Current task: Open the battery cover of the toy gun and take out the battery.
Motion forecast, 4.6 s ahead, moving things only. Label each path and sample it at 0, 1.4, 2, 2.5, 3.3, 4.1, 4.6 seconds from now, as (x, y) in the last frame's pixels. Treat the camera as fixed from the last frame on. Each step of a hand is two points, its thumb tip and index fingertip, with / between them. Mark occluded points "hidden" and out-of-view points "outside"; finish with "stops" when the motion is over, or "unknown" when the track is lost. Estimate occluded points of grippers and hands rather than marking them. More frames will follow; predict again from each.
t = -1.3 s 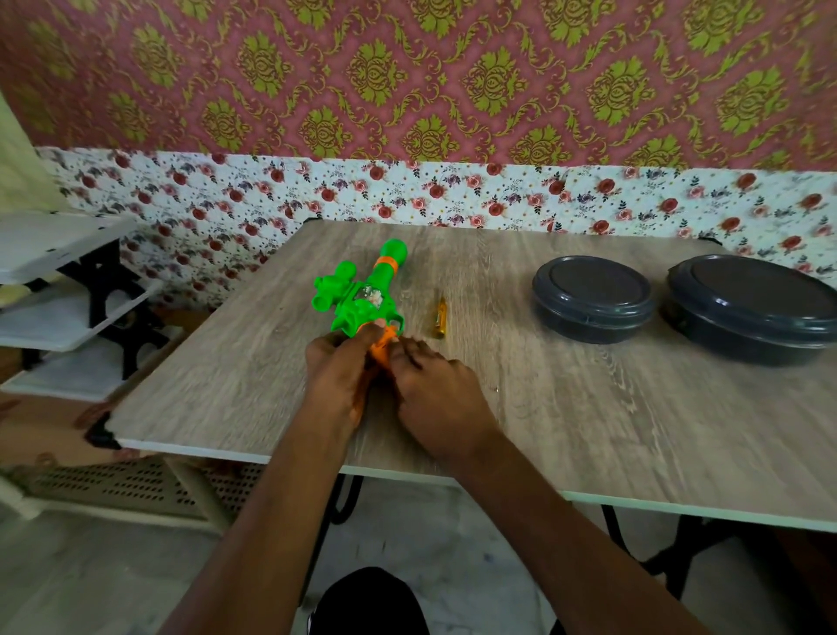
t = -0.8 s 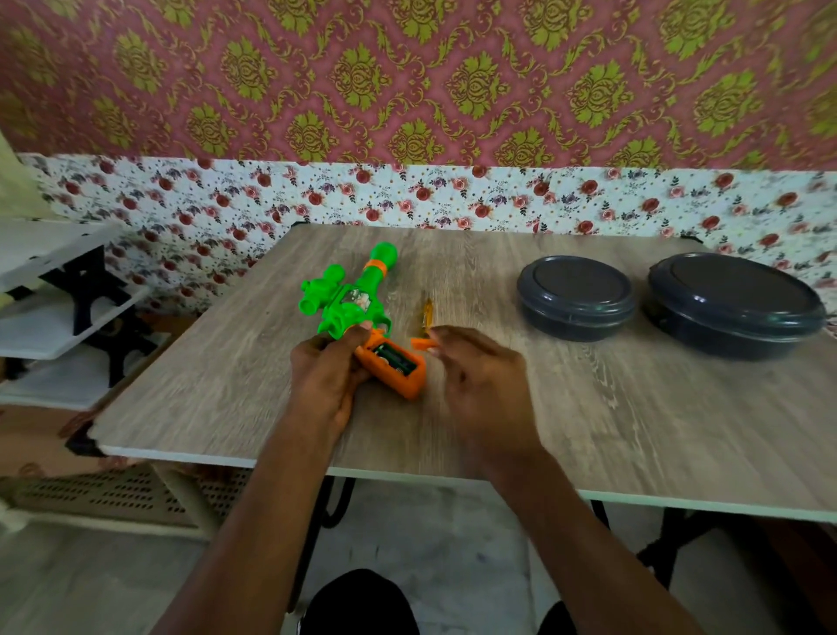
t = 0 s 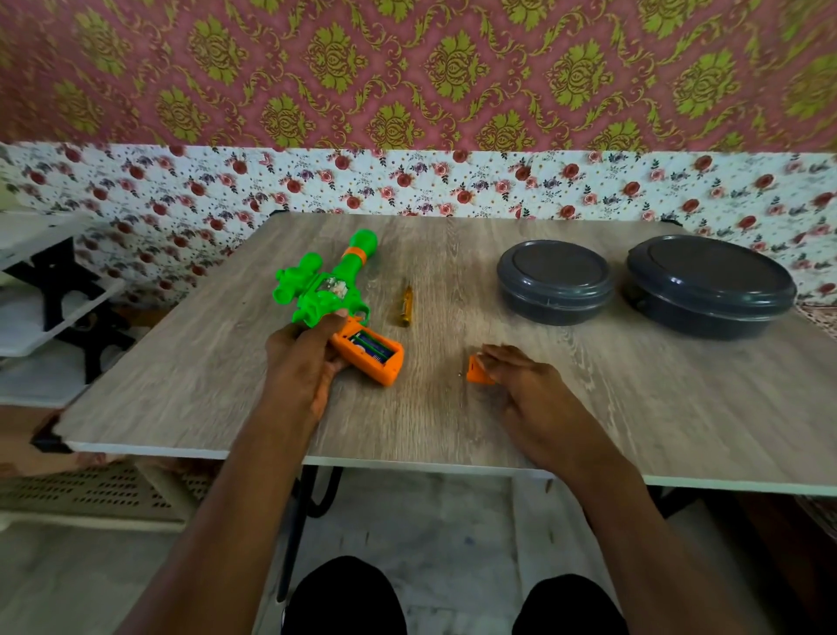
yellow-handled screwdriver: (407, 302) (406, 276) (405, 301) (396, 306) (370, 278) (330, 252) (331, 249)
left hand: (343, 318)/(339, 311) (345, 319)/(343, 315) (340, 316)/(344, 316) (342, 318)/(345, 316) (332, 309)/(342, 317) (338, 322)/(339, 325) (334, 318)/(326, 326)
right hand: (500, 391)/(476, 348) (432, 277)/(421, 265) (429, 288)/(422, 283) (410, 290)/(411, 280) (368, 289)/(365, 251) (335, 265)/(321, 243) (333, 252)/(326, 247)

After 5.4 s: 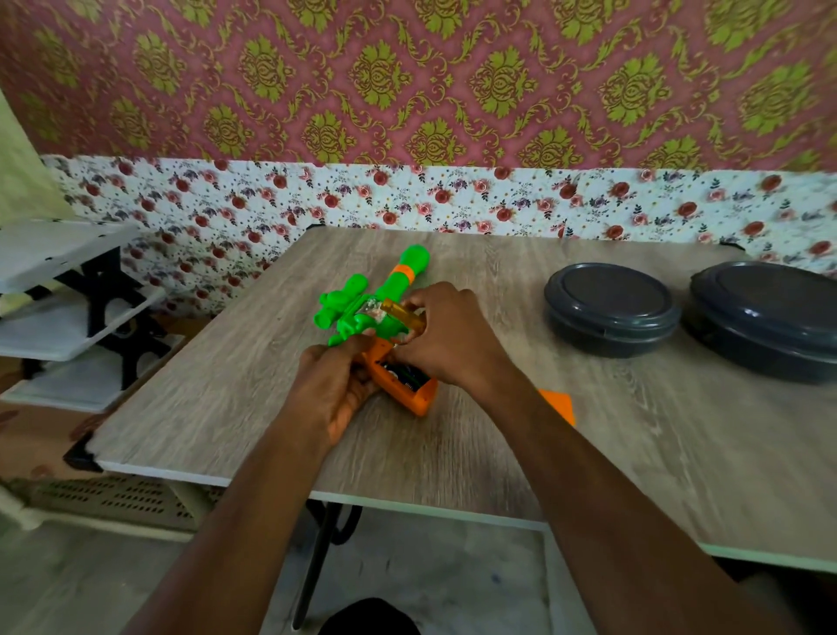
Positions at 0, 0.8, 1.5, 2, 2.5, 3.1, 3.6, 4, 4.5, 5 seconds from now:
green and orange toy gun: (370, 316) (372, 315) (373, 315) (374, 315) (366, 314) (370, 314) (369, 315) (370, 315) (371, 314) (362, 295)
yellow-handled screwdriver: (403, 316) (422, 287) (422, 308) (404, 319) (465, 339) (414, 303) (426, 317) (441, 329) (447, 330) (455, 318)
blue AA battery: (408, 371) (447, 315) stops
blue AA battery: hidden (400, 375) (400, 375) (400, 375) (400, 375) (400, 375) (407, 350) (429, 345) (449, 341) (447, 332)
left hand: (376, 339)/(382, 342) (373, 335)/(362, 341) (374, 342)/(383, 343) (374, 340)/(383, 342) (371, 336)/(379, 337) (372, 338)/(381, 338) (373, 339)/(384, 342) (375, 337)/(378, 340) (375, 333)/(366, 343) (375, 315)/(369, 342)
right hand: (390, 347)/(405, 301) (421, 301)/(433, 304) (400, 323)/(412, 317) (385, 344)/(386, 280) (433, 344)/(466, 325) (412, 323)/(411, 312) (411, 355)/(433, 336) (443, 343)/(447, 338) (454, 345)/(449, 325) (466, 338)/(460, 323)

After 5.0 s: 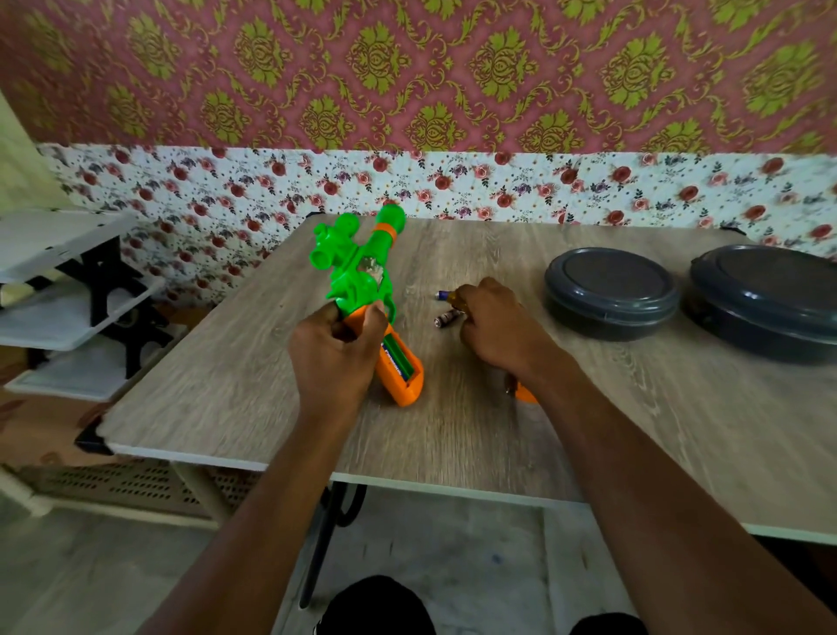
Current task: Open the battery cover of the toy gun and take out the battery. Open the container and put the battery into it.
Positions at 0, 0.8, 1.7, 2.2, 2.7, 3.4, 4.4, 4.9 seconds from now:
green and orange toy gun: (365, 280) (334, 290) (343, 283) (420, 263) (387, 252) (319, 315) (327, 316) (327, 316)
yellow-handled screwdriver: (456, 302) hidden (388, 290) stops
blue AA battery: (394, 363) (394, 363) hidden hidden (422, 324) (420, 342) (435, 339) (435, 339)
small clear round container: (609, 316) (609, 316) (609, 316) (609, 316) (609, 316) (609, 316) (599, 305) (564, 271)
small dark gray round lid: (612, 279) (612, 279) (612, 279) (612, 279) (612, 279) (612, 279) (610, 273) (582, 246)
left hand: (377, 299)/(372, 327) (341, 300)/(349, 330) (351, 302)/(360, 310) (439, 290)/(418, 265) (400, 266)/(395, 272) (332, 332)/(321, 364) (541, 291)/(535, 279) (559, 290)/(527, 269)
right hand: (468, 323)/(462, 308) (401, 293)/(402, 301) (402, 337)/(381, 319) (411, 345)/(391, 328) (422, 353)/(406, 346) (442, 334)/(438, 327) (595, 317)/(587, 280) (608, 290)/(619, 256)

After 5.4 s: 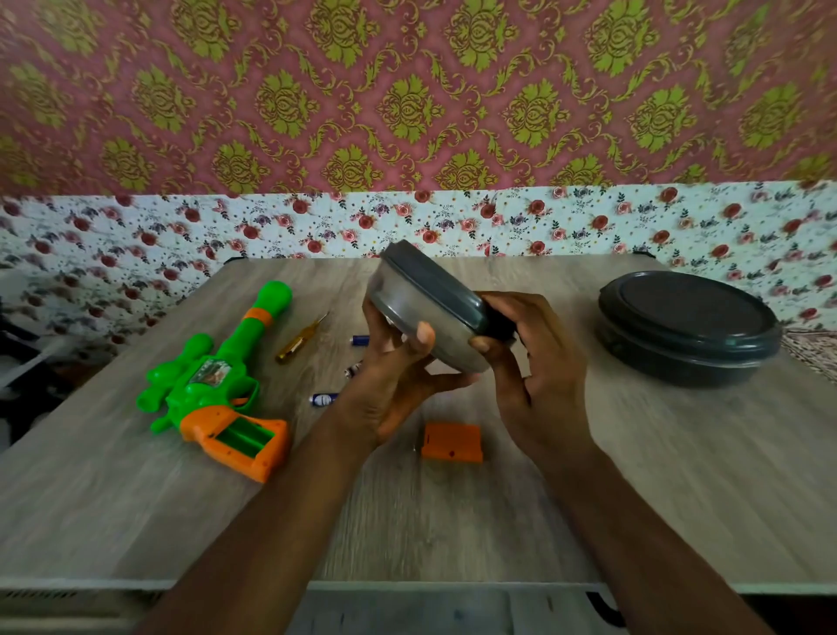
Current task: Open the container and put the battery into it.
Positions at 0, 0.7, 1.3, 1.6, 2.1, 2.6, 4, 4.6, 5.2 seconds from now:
small clear round container: (425, 318) (419, 323) (434, 333) (443, 326) (446, 337) (497, 348) (480, 355) (496, 345) (497, 344)
small dark gray round lid: (447, 288) (429, 288) (476, 287) (492, 305) (507, 302) (522, 282) (401, 311) (413, 309) (413, 309)
left hand: (447, 335)/(418, 283) (434, 312)/(414, 288) (446, 332)/(430, 295) (422, 310)/(458, 310) (421, 302)/(420, 303) (488, 336)/(453, 356) (379, 352)/(381, 343) (377, 384)/(367, 367) (394, 354)/(382, 329)
right hand: (486, 330)/(492, 297) (482, 334)/(481, 287) (533, 307)/(535, 278) (541, 311)/(541, 276) (532, 315)/(539, 276) (557, 297)/(552, 259) (390, 318)/(393, 302) (491, 345)/(492, 340) (517, 342)/(521, 335)

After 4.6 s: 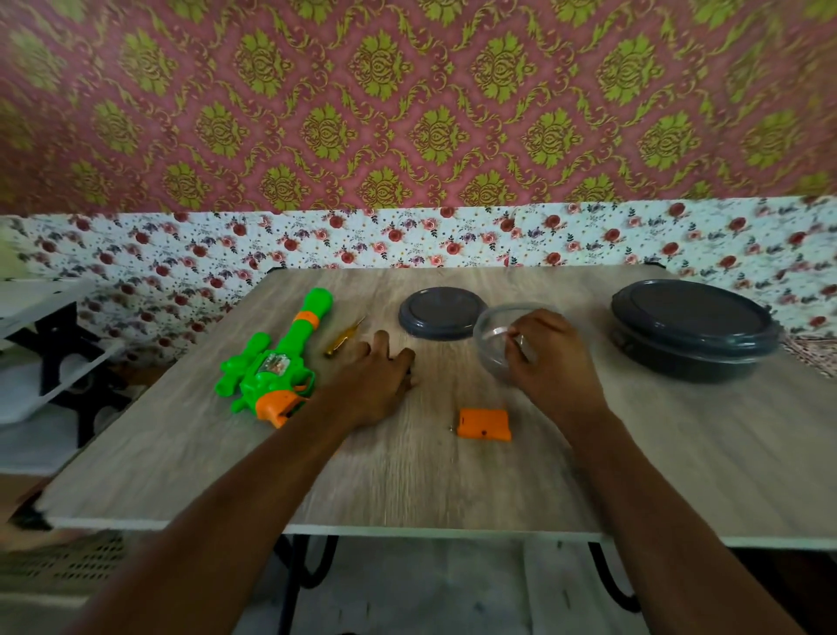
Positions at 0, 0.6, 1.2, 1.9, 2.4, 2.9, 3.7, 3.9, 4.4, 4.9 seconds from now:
small dark gray round lid: (443, 312) (443, 312) (443, 312) (443, 312) (451, 318) (436, 323) (438, 325) (439, 328) (431, 327) (469, 300)
left hand: (415, 376)/(404, 362) (429, 351)/(417, 329) (535, 293)/(525, 302) (508, 302)/(509, 307) (458, 340)/(430, 344) (443, 354)/(441, 336) (439, 357)/(433, 339) (440, 357)/(425, 343) (447, 362)/(435, 336) (476, 328)/(447, 329)
right hand: (516, 342)/(516, 338) (539, 339)/(542, 333) (562, 341)/(576, 320) (549, 346)/(565, 330) (546, 353)/(559, 338) stops

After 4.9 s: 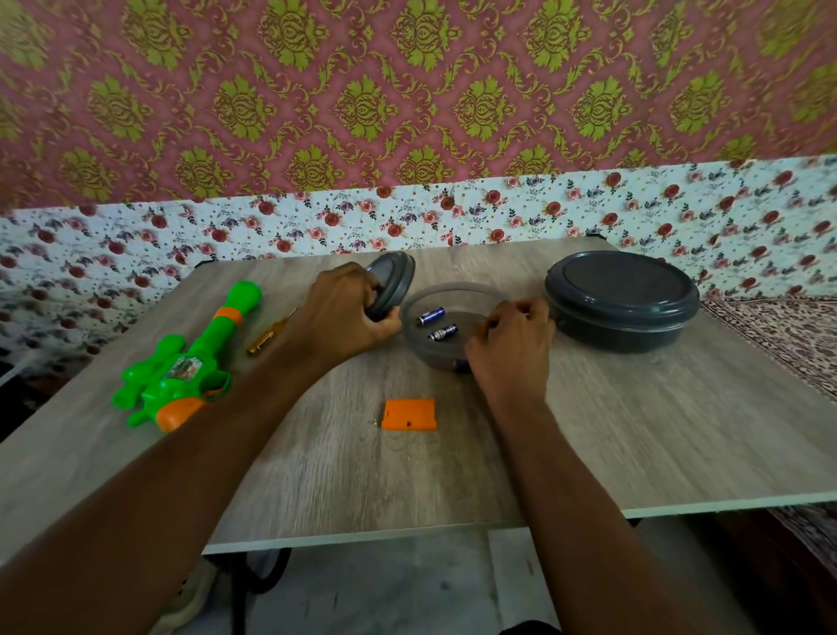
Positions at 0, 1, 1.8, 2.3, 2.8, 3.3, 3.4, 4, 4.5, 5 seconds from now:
small clear round container: (455, 326) (455, 341) (446, 342) (454, 338) (448, 346) (440, 351) (441, 351) (444, 347) (448, 332) (445, 328)
small dark gray round lid: (385, 285) (440, 304) (445, 298) (456, 298) (450, 306) (438, 308) (438, 308) (438, 305) (443, 292) (444, 290)
left hand: (398, 314)/(371, 318) (438, 319)/(451, 313) (419, 298)/(401, 286) (432, 293)/(415, 281) (410, 292)/(405, 310) (386, 283)/(405, 301) (387, 282)/(405, 305) (393, 274)/(403, 304) (425, 296)/(414, 295) (425, 294)/(405, 287)
right hand: (476, 331)/(493, 316) (465, 304)/(477, 325) (478, 298)/(503, 299) (484, 299)/(505, 315) (490, 299)/(508, 308) (487, 289)/(488, 304) (484, 286)/(477, 305) (474, 259)/(468, 285) (504, 264)/(508, 293) (500, 270)/(488, 291)

